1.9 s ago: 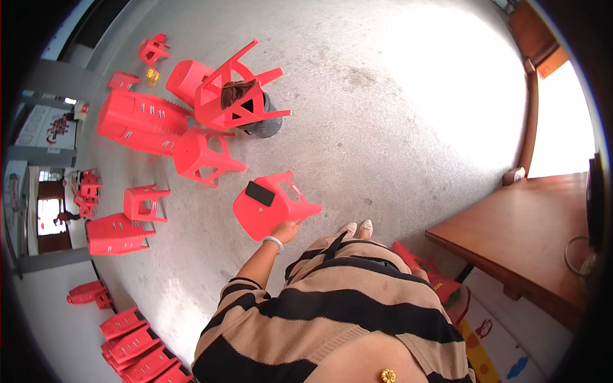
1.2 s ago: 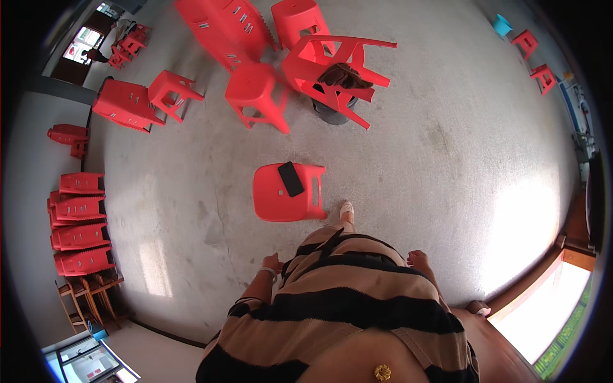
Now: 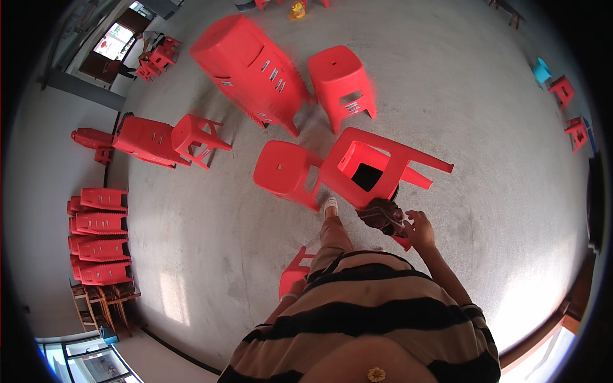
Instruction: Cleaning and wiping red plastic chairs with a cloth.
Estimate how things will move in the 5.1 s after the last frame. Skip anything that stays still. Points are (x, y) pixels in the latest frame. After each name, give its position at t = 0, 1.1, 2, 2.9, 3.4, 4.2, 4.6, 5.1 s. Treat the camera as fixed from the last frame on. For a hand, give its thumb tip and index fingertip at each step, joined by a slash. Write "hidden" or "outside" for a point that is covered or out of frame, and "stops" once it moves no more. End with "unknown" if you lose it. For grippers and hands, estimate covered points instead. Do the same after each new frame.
red plastic stool: (374, 174) (374, 174) (374, 174) (374, 176) (376, 179) (390, 189) (392, 196) (396, 194)
dark brown cloth: (381, 215) (386, 218) (391, 221) (397, 219) (393, 207) (344, 173) (364, 151) (346, 154)
left hand: (312, 283)/(308, 284) (293, 190)/(290, 192) (319, 165)/(317, 164) (344, 129)/(341, 127) (380, 138)/(387, 139) (400, 144)/(397, 154) (392, 158)/(391, 156) (387, 152)/(390, 150)
right hand: (404, 224)/(407, 215) (378, 227)/(401, 218) (376, 221)/(399, 224) (388, 216)/(401, 220) (395, 212)/(408, 221) (341, 172)/(351, 172) (357, 146)/(364, 145) (336, 161)/(343, 156)

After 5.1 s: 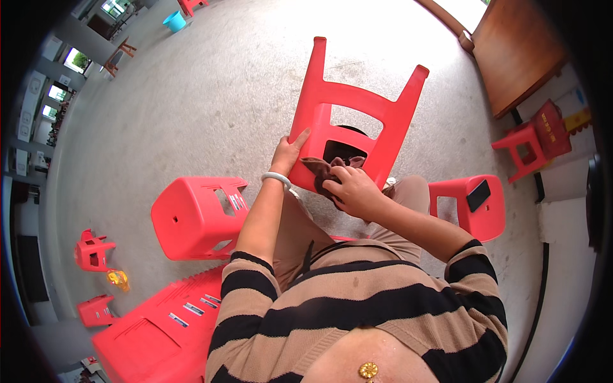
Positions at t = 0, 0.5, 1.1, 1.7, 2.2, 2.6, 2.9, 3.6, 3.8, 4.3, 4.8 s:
dark brown cloth: (329, 175) (342, 174) (381, 106) (346, 101) (375, 113) (334, 100) (332, 98) (407, 102) (400, 113) (386, 140) (409, 102)
left hand: (307, 130)/(297, 139) (305, 133)/(295, 140) (319, 149)/(297, 123) (320, 152)/(295, 125) (321, 151)/(295, 126) (324, 155)/(300, 126) (320, 152)/(299, 124) (345, 158)/(338, 142) (355, 165)/(347, 169) (355, 170)/(346, 176) (359, 170)/(348, 177)
right hand: (335, 198)/(327, 186) (351, 195)/(348, 182) (382, 93)/(383, 87) (338, 102)/(339, 97) (376, 108)/(375, 104) (324, 94)/(324, 92) (325, 96)/(324, 93) (405, 97)/(410, 91) (398, 112)/(403, 105) (387, 138)/(391, 128) (407, 100)/(413, 93)

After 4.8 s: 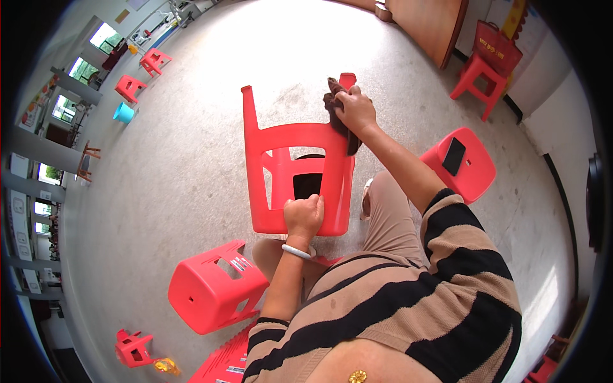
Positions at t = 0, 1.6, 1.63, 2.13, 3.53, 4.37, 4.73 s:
dark brown cloth: (340, 110) (332, 133) (333, 130) (335, 131) (327, 135) (322, 134) (308, 137)
left hand: (321, 197)/(315, 208) (324, 196)/(317, 208) (325, 196)/(318, 208) (326, 197)/(319, 208) (331, 193)/(322, 207) stops
right hand: (337, 108)/(339, 99) (328, 134)/(333, 118) (329, 131)/(334, 116) (329, 132)/(332, 120) (325, 133)/(320, 120) (320, 137)/(313, 121) (303, 133)/(298, 121)

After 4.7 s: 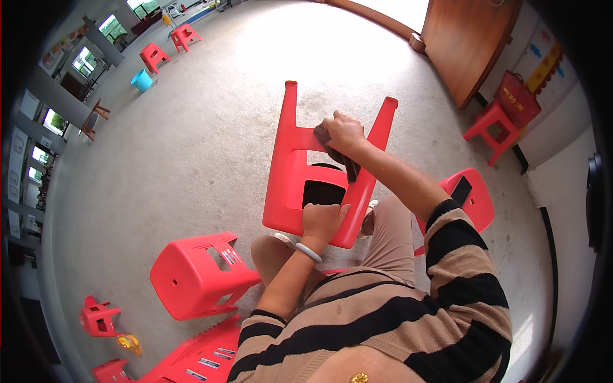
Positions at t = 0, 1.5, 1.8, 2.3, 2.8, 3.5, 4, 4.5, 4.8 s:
dark brown cloth: (334, 146) (379, 117) (358, 174) (377, 113) (365, 162) (371, 105) (352, 185) (308, 198) (287, 205)
left hand: (348, 205)/(334, 216) (342, 205)/(326, 218) (339, 206)/(324, 219) (340, 207)/(325, 220) (340, 206)/(327, 219) (339, 208)/(324, 222) (327, 198)/(317, 213) (281, 204)/(295, 201) (266, 212)/(276, 204)
right hand: (331, 141)/(329, 128) (377, 117)/(381, 108) (354, 178)/(358, 168) (375, 104)/(381, 99) (363, 157)/(370, 150) (373, 99)/(383, 93) (351, 178)/(361, 167) (304, 206)/(306, 192) (283, 210)/(282, 201)

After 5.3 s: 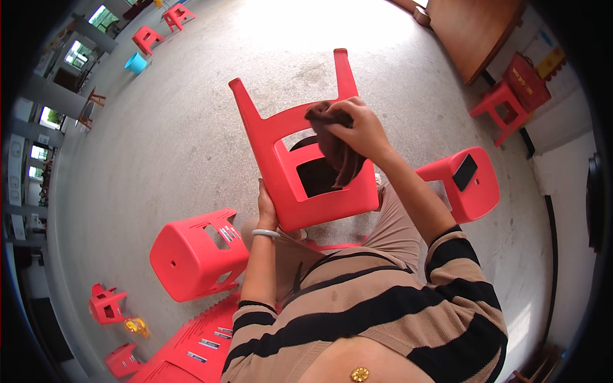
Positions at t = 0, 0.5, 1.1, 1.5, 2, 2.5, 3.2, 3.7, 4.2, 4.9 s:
red plastic stool: (308, 153) (322, 153) (323, 148) (325, 148) (323, 146) (328, 146) (319, 145) (320, 151) (316, 146) (311, 149)
dark brown cloth: (333, 139) (307, 119) (348, 119) (299, 119) (301, 185) (335, 189) (354, 189) (363, 128) (353, 171) (355, 119)
left hand: (259, 178)/(279, 174) (266, 173)/(284, 175) (268, 171)/(288, 175) (268, 167)/(286, 172) (269, 171)/(287, 171) (271, 167)/(288, 171) (270, 166)/(282, 165) (284, 167)/(273, 167) (336, 187)/(324, 195) (329, 189)/(313, 196)
right hand: (329, 127)/(330, 113) (293, 120)/(296, 109) (341, 110)/(342, 97) (287, 117)/(286, 109) (300, 200)/(297, 196) (334, 215)/(328, 213) (360, 203)/(353, 194) (362, 133)/(362, 120) (352, 177)/(354, 165) (349, 115)/(353, 108)

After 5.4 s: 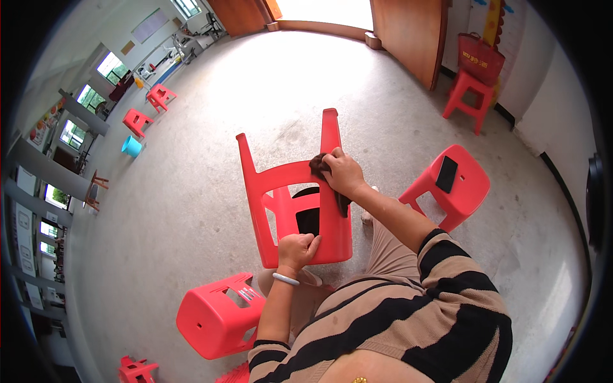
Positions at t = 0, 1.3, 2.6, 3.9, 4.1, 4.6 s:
dark brown cloth: (328, 174) (342, 123) (342, 121) (254, 160) (260, 143) (249, 162)
left hand: (321, 236)/(309, 246) (326, 237)/(315, 240) (328, 233)/(314, 245) (336, 233)/(322, 245) stops
right hand: (324, 171)/(327, 164) (335, 117)/(337, 109) (334, 118)/(338, 109) (259, 160)/(257, 155) (259, 140)/(256, 135) (255, 164)/(253, 160)

